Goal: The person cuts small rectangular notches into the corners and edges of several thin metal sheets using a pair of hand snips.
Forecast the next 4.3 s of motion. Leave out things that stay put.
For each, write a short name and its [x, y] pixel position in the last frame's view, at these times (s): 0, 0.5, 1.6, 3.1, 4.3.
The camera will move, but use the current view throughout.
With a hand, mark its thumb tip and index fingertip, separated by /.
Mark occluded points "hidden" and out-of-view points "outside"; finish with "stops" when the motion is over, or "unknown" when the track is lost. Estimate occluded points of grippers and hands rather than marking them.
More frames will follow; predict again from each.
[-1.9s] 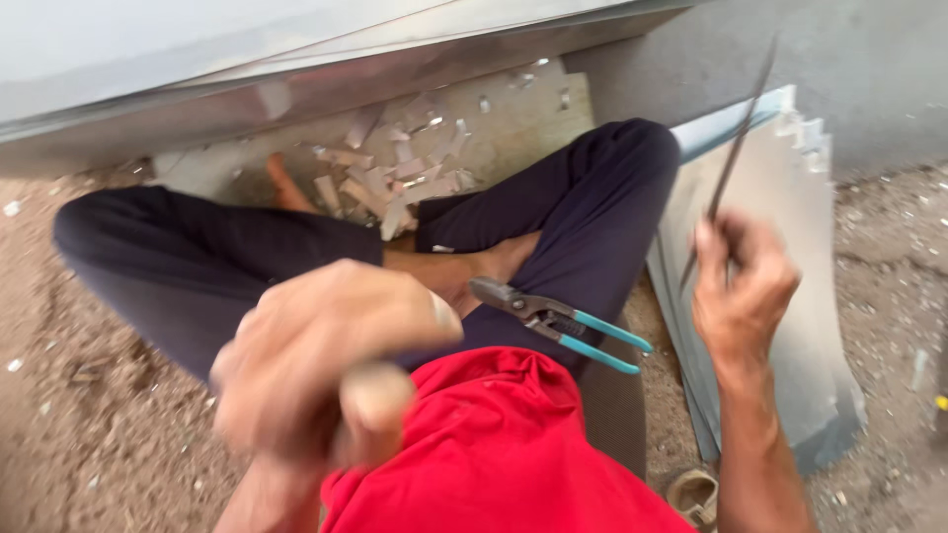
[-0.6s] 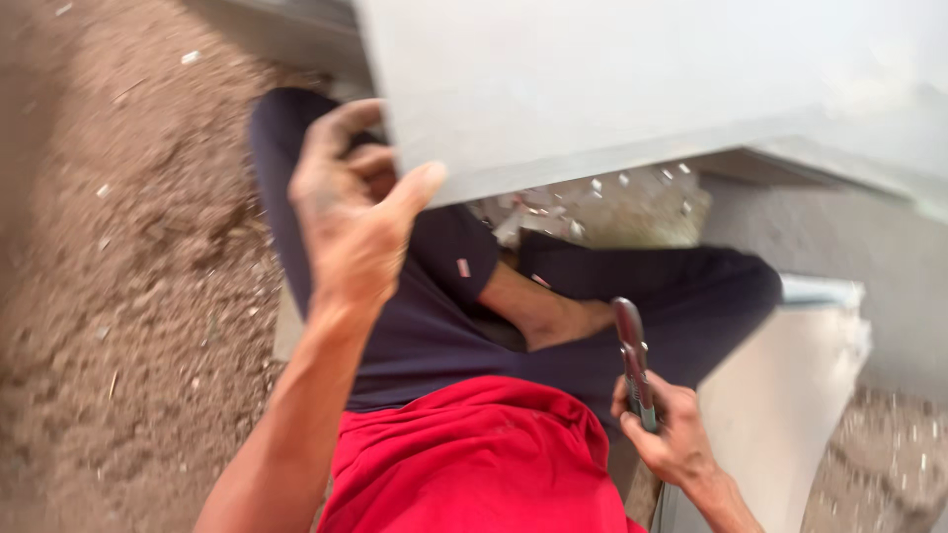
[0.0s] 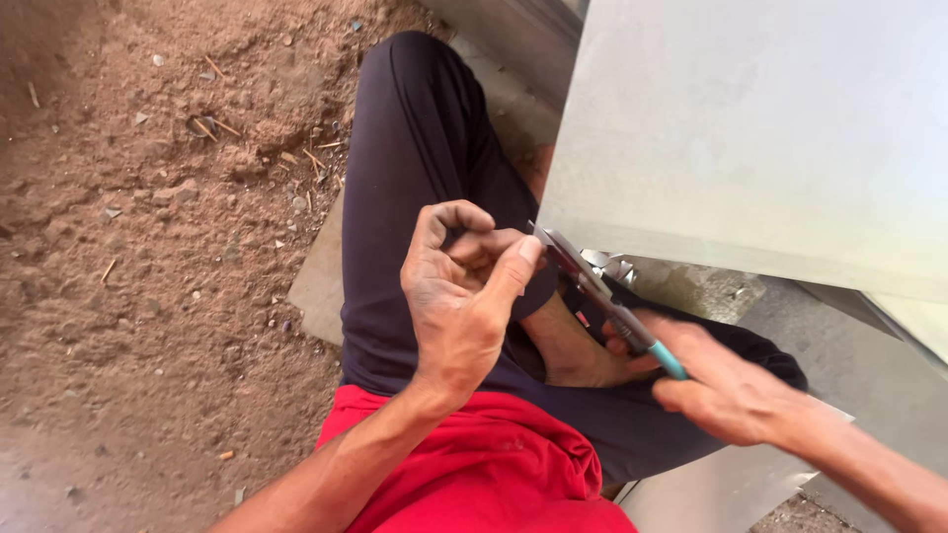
tin snips with teal handles: [607, 303] [645, 344] [673, 409] [724, 456] [653, 396]
thin silver metal sheet: [770, 126] [795, 146] [848, 313] [736, 219] [765, 211]
left hand: [530, 246]/[491, 226] [535, 198]/[533, 186] [713, 309]/[711, 313] [804, 401]/[801, 391] [660, 309]/[664, 246]
right hand: [664, 398]/[610, 339] [682, 413]/[676, 403] [649, 488]/[632, 447] [663, 489]/[662, 461] [655, 484]/[629, 406]

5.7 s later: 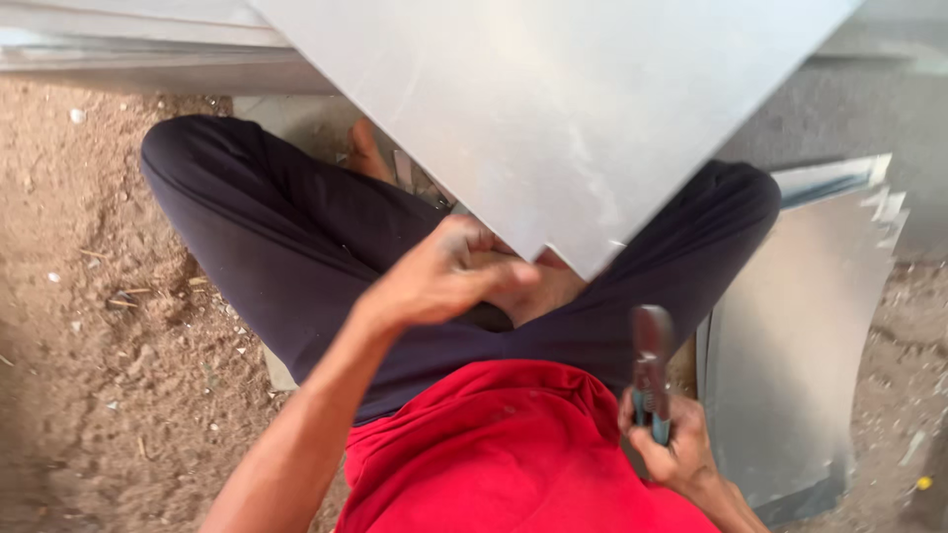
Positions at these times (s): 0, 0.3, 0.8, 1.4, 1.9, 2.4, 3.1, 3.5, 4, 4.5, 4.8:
tin snips with teal handles: [650, 378] [702, 324] [704, 308] [707, 319] [653, 305] [667, 314] [437, 217] [452, 219] [599, 276] stops
thin silver metal sheet: [555, 89] [575, 51] [611, 72] [588, 47] [483, 34] outside outside [365, 5] [399, 56] [460, 81] [449, 85]
left hand: [528, 268]/[540, 245] [640, 212]/[630, 202] [736, 232]/[730, 228] [711, 224]/[698, 217] [651, 237]/[636, 208] [398, 146]/[429, 155] [306, 146]/[318, 142] [258, 99]/[280, 132] [533, 166]/[539, 171] [596, 178]/[596, 172] [585, 190]/[582, 184]
right hand: [636, 424]/[627, 414] [658, 394]/[645, 379] [658, 380]/[657, 318] [721, 383]/[730, 368] [649, 374]/[645, 365] [619, 379]/[613, 365] [464, 306]/[440, 271] [489, 299]/[478, 290] [581, 361]/[560, 317] [581, 353]/[566, 290] [572, 347]/[561, 327]

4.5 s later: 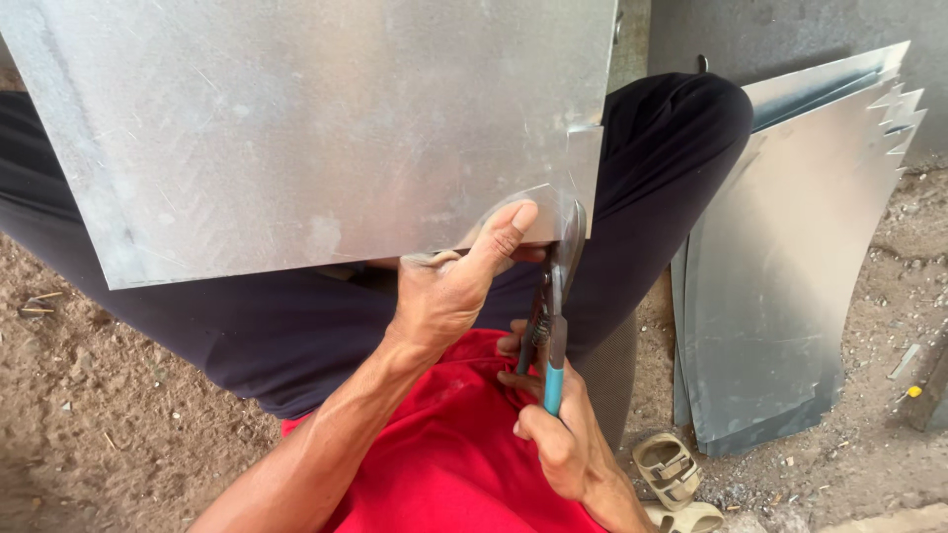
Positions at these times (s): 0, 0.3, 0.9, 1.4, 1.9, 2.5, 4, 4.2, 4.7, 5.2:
tin snips with teal handles: [552, 308] [548, 303] [548, 298] [552, 298] [520, 319] [543, 312] [452, 318] [433, 313] [450, 305] [549, 331]
thin silver metal sheet: [326, 118] [320, 118] [312, 96] [314, 89] [223, 66] [230, 47] [210, 67] [205, 85] [224, 70] [219, 43]
left hand: [520, 220]/[526, 201] [512, 229]/[513, 214] [512, 250]/[517, 234] [528, 252]/[530, 246] [345, 313]/[331, 292] [384, 312]/[370, 284] [293, 286]/[265, 215] [293, 285]/[270, 215] [322, 287]/[315, 271] [340, 257]/[302, 211]
right hand: [528, 416]/[514, 328] [521, 402]/[510, 372] [516, 377]/[507, 354] [528, 353]/[523, 343] [565, 405]/[558, 390] [578, 363]/[562, 357] [504, 443]/[472, 342] [496, 429]/[460, 305] [506, 384]/[504, 369] [570, 404]/[556, 387]

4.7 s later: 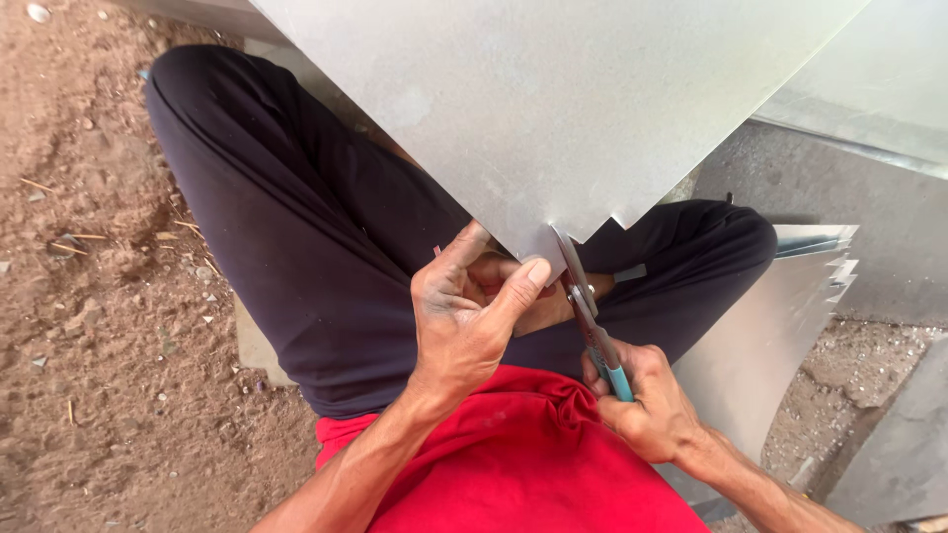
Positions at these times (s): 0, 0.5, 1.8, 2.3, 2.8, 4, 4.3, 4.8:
tin snips with teal handles: [590, 318] [599, 368] [668, 369] [645, 365] [631, 364] [581, 394] [583, 427] [583, 427]
thin silver metal sheet: [555, 89] [546, 61] [605, 129] [583, 135] [622, 143] [752, 75] [746, 115] [720, 381]
left hand: [540, 269]/[529, 255] [548, 251]/[549, 206] [721, 311]/[709, 300] [723, 301]/[710, 289] [493, 212]/[492, 204] [635, 182]/[639, 172] [650, 219]/[640, 221] [714, 361]/[681, 368]
right hand: [607, 400]/[605, 387] [603, 443]/[588, 426] [652, 423]/[639, 416] [638, 435]/[628, 397] [612, 443]/[594, 413] [639, 443]/[638, 412] [806, 368]/[803, 368] outside

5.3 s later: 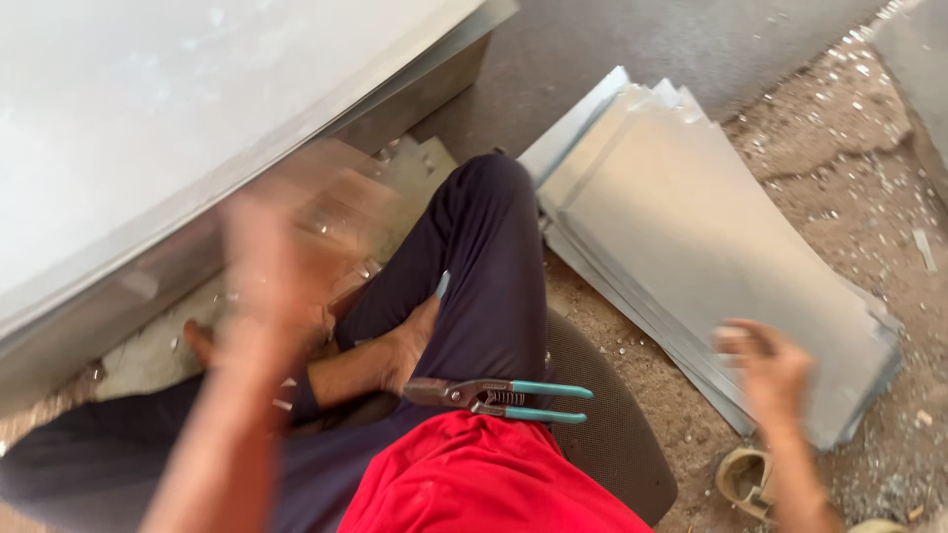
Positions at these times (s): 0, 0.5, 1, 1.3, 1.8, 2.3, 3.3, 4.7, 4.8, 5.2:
tin snips with teal handles: [492, 397] [503, 359] [346, 363] [277, 400] [306, 357] [510, 357] [387, 335] [480, 278] [485, 278] [457, 359]
thin silver metal sheet with smudges: [170, 104] [181, 197] [116, 233] [78, 266] [49, 291] [192, 210] [294, 178] [252, 208] [250, 211] [191, 237]
left hand: [355, 217]/[354, 197] [143, 328]/[61, 304] [92, 472]/[98, 459] [104, 507]/[98, 493] outside/[42, 518] [161, 371]/[201, 384] [214, 304]/[229, 296] [406, 212]/[417, 204] [405, 211]/[417, 202] [226, 336]/[225, 318]
right hand: [731, 337]/[730, 331] [554, 388]/[553, 366] [399, 387]/[380, 383] [331, 413]/[320, 406] [347, 347]/[349, 342] [523, 380]/[528, 369] [429, 385]/[433, 379] [478, 354]/[474, 348] [480, 355]/[477, 352] [487, 412]/[473, 393]

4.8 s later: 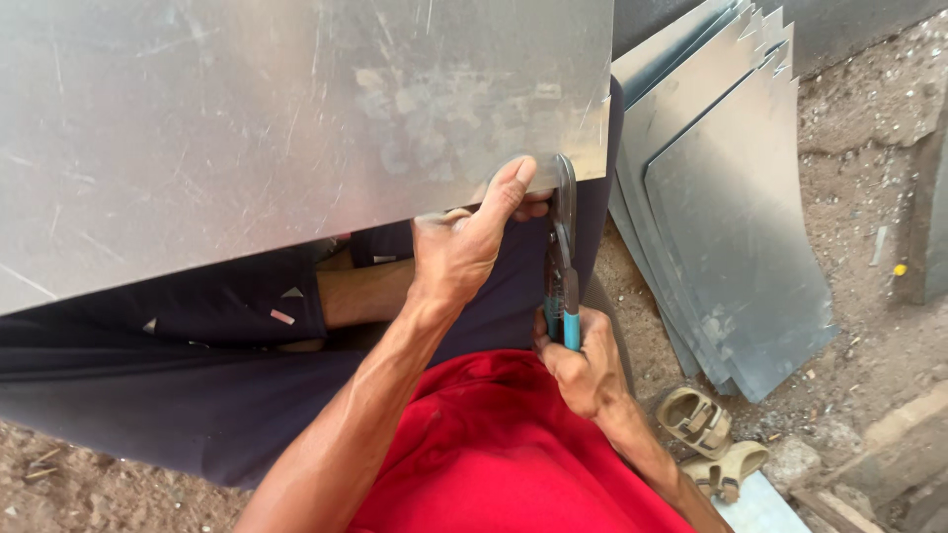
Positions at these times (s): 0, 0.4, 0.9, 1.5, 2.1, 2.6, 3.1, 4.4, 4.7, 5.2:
tin snips with teal handles: [563, 264] [520, 347] [417, 340] [416, 325] [529, 326] [549, 284] [558, 266] [562, 289] [548, 288] [297, 344]
thin silver metal sheet with smudges: [296, 118] [192, 156] [157, 166] [161, 174] [142, 151] [276, 75] [295, 87] [160, 82] outside outside
left hand: [524, 175]/[526, 164] [283, 299]/[272, 269] [254, 349]/[210, 284] [258, 352]/[236, 297] [267, 349]/[265, 297] [527, 194]/[532, 183] [530, 205]/[540, 194] [376, 198]/[385, 174] [18, 344]/[84, 305] [57, 369]/[62, 347]
right hand: [551, 350]/[542, 344] [550, 412]/[525, 384] [468, 427]/[423, 347] [472, 392]/[469, 377] [539, 387]/[531, 379] [533, 371]/[514, 300] [531, 348]/[523, 327] [561, 354]/[555, 345] [536, 359]/[523, 349] [353, 429]/[323, 392]

